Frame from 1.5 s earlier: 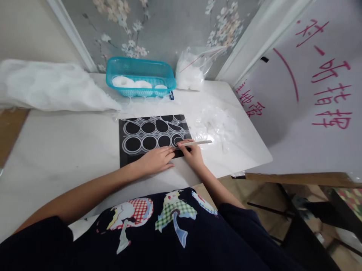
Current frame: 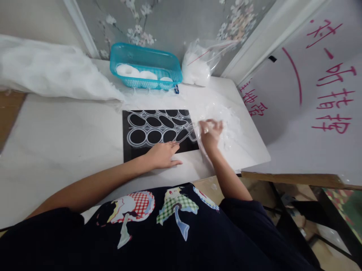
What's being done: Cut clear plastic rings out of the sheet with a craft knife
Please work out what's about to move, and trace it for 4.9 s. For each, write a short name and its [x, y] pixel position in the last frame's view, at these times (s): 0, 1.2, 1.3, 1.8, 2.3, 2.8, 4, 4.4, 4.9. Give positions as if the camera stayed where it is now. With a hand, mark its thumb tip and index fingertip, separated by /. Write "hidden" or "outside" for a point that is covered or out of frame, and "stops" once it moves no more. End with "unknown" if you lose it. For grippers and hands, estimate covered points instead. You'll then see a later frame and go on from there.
white craft knife: [215, 124] [186, 141] [184, 144] [230, 115] [182, 134] [178, 136] [181, 135] [181, 139] [181, 136]
left hand: [180, 163]/[178, 148] [167, 165]/[165, 152] [167, 165]/[166, 152] [166, 169]/[166, 152] [164, 165]/[162, 153] [164, 165]/[162, 152] [165, 164]/[165, 151] [165, 164]/[165, 151] [165, 161]/[165, 148]
right hand: [204, 126]/[199, 125] [168, 142]/[166, 143] [168, 144]/[165, 144] [207, 111]/[199, 110] [171, 134]/[168, 136] [166, 139]/[165, 140] stops

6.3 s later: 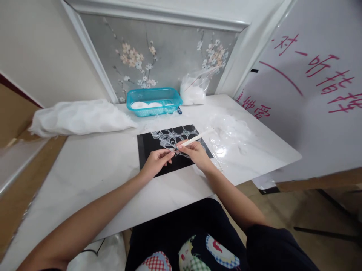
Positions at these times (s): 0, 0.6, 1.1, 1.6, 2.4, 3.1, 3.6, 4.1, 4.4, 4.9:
white craft knife: [192, 140] [189, 149] [189, 150] [205, 122] [205, 129] [203, 131] [198, 134] [193, 138] [195, 137] [197, 136]
left hand: [175, 153]/[175, 156] [173, 154]/[173, 159] [171, 156]/[171, 162] [170, 160]/[170, 164] [171, 162]/[173, 165] [171, 160]/[166, 159] [168, 153]/[161, 138] [169, 151]/[162, 134] [167, 153]/[165, 142] [169, 152]/[172, 146]
right hand: [177, 146]/[176, 148] [172, 152]/[168, 154] [172, 154]/[168, 157] [188, 125]/[187, 131] [191, 133]/[189, 133] [192, 136]/[189, 137] [188, 140]/[185, 140] [184, 146]/[180, 147] [188, 142]/[186, 143] [192, 141]/[189, 142]

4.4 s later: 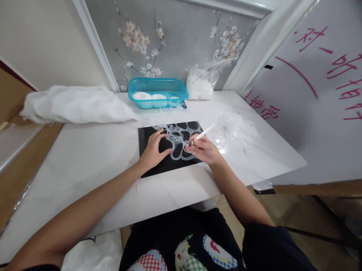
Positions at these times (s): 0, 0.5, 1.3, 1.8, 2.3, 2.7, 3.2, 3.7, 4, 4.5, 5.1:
white craft knife: [201, 135] [204, 135] [210, 134] [213, 138] [224, 128] [178, 141] [167, 142] [165, 153] [169, 132] [165, 141] [165, 149]
clear plastic sheet of ring outlines: [179, 140] [179, 139] [173, 146] [174, 147] [177, 142] [170, 141] stops
left hand: [168, 148]/[167, 138] [171, 148]/[174, 142] [156, 162]/[158, 145] [147, 164]/[151, 155] [136, 161]/[148, 157] [142, 165]/[151, 160] [144, 169]/[150, 162] [144, 169]/[151, 162] [141, 171]/[150, 163] stops
right hand: [194, 140]/[191, 141] [198, 140]/[194, 140] [192, 133]/[189, 135] [194, 139]/[193, 140] [207, 128]/[207, 128] [158, 150]/[157, 148] [149, 152]/[149, 152] [150, 155]/[147, 159] [156, 128]/[154, 129] [147, 152]/[147, 153] [149, 155]/[146, 158]

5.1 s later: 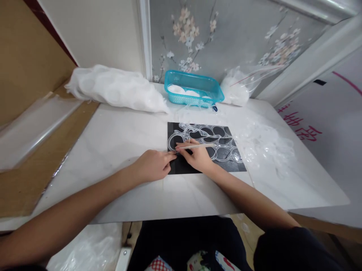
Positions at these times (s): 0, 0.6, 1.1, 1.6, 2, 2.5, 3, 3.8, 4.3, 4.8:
white craft knife: [195, 147] [213, 128] [205, 137] [203, 139] [246, 142] [215, 144] [212, 155] [353, 177] outside outside
clear plastic sheet of ring outlines: [203, 141] [200, 141] [203, 140] [203, 141] [199, 139] [203, 138] [203, 138] [209, 138] [233, 128] hidden
left hand: [167, 163]/[176, 158] [171, 150]/[175, 138] [173, 155]/[178, 160] [171, 153]/[174, 159] [188, 173]/[187, 160] [190, 177]/[190, 163] [190, 176]/[191, 162] [189, 148]/[191, 131] [266, 110]/[256, 110] [279, 128]/[310, 110]
right hand: [178, 149]/[174, 151] [190, 134]/[187, 138] [192, 144]/[189, 147] [196, 139]/[192, 143] [213, 137]/[209, 138] [194, 149]/[192, 152] [194, 154]/[189, 155] [306, 155]/[298, 152] [339, 174]/[323, 170] outside/[336, 133]

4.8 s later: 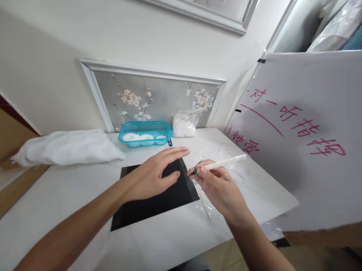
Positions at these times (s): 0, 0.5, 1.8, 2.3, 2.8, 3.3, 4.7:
white craft knife: [219, 163] [115, 168] outside outside [134, 196] [148, 162] [192, 167]
small bunch of thin plastic rings: hidden hidden [68, 226] [67, 225] [114, 190] [121, 186] [148, 135]
left hand: [179, 169]/[193, 152] [131, 172]/[131, 175] [83, 186]/[70, 188] [83, 186]/[74, 185] [134, 210]/[142, 182] [136, 206]/[142, 161] [151, 133]/[144, 139]
right hand: [200, 169]/[197, 170] [101, 185]/[100, 186] outside outside [144, 189]/[129, 196] [156, 153]/[133, 153] [181, 164]/[178, 166]

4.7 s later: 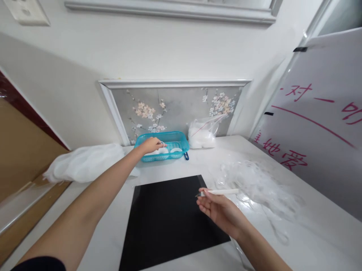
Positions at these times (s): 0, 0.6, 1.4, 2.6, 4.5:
white craft knife: [218, 193] [218, 193] [218, 190] [215, 197] [213, 200]
small bunch of thin plastic rings: [163, 148] [166, 148] [166, 149] [164, 151] [159, 154]
left hand: [166, 145]/[159, 151] [166, 152]/[165, 149] [167, 153]/[166, 151] [167, 155]/[165, 152] unknown
right hand: [203, 188]/[199, 189] [202, 191]/[198, 192] [203, 190]/[199, 191] [199, 195]/[195, 199] [195, 203]/[192, 203]

